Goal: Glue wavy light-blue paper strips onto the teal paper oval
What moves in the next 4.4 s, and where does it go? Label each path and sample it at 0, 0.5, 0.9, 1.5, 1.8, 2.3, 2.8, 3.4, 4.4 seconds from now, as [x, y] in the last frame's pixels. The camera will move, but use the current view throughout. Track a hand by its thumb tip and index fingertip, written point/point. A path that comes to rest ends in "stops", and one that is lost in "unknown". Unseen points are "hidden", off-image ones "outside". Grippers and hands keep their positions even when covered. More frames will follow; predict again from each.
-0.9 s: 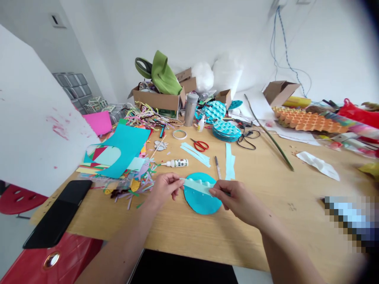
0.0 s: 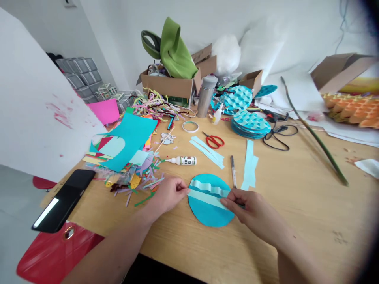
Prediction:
left hand: [190, 190]/[187, 194] [189, 189]/[188, 194] [188, 190]/[188, 195] [187, 192]/[187, 196] [187, 191]/[187, 195] [187, 191]/[187, 195] [188, 188]/[193, 186] [181, 209]/[192, 195] [190, 195]/[190, 198]
right hand: [221, 198]/[234, 213] [220, 196]/[233, 212] [219, 197]/[233, 214] [218, 198]/[233, 214] [218, 199]/[231, 215] [217, 199]/[230, 215] [218, 199]/[231, 215] [218, 196]/[230, 213] [229, 203]/[234, 205]

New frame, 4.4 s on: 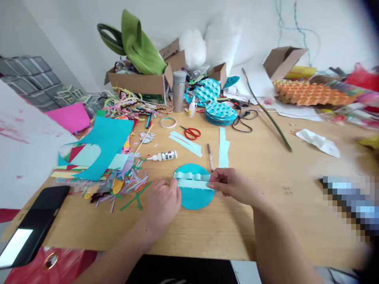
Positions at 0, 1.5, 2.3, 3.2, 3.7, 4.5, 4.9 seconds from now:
left hand: [174, 186]/[174, 189] [176, 187]/[174, 192] [178, 185]/[178, 186] [180, 186]/[178, 186] [180, 186]/[178, 186] [168, 192]/[174, 186] [162, 193]/[174, 182]
right hand: [206, 185]/[211, 186] [213, 187]/[219, 187] [213, 188]/[220, 184] [214, 190]/[217, 185] [214, 190]/[220, 187] [227, 199]/[212, 189] [221, 201]/[210, 190]

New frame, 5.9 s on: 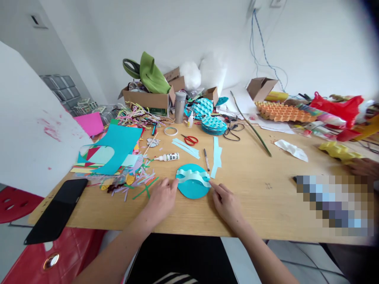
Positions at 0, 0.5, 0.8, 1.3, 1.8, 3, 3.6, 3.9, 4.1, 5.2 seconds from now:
right hand: [216, 192]/[208, 183] [214, 192]/[206, 185] [215, 192]/[207, 183] [206, 195]/[205, 180] [195, 193]/[195, 178] [190, 193]/[192, 181] stops

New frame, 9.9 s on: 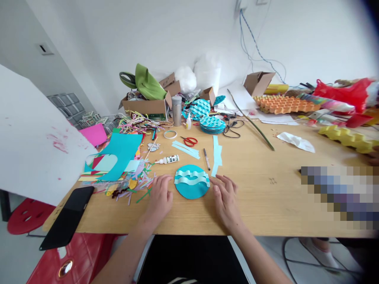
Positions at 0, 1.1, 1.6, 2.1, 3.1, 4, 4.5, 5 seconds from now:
left hand: [165, 192]/[174, 179] [193, 199]/[197, 192] [194, 200]/[198, 193] [195, 200]/[197, 194] [193, 201]/[196, 193] [191, 206]/[197, 199] [170, 199]/[175, 182] [172, 199]/[178, 185]
right hand: [216, 187]/[208, 179] [204, 193]/[201, 180] [200, 194]/[199, 184] [198, 194]/[199, 184] [198, 193]/[199, 185] [199, 197]/[198, 181] [179, 196]/[181, 179] [179, 196]/[181, 180]

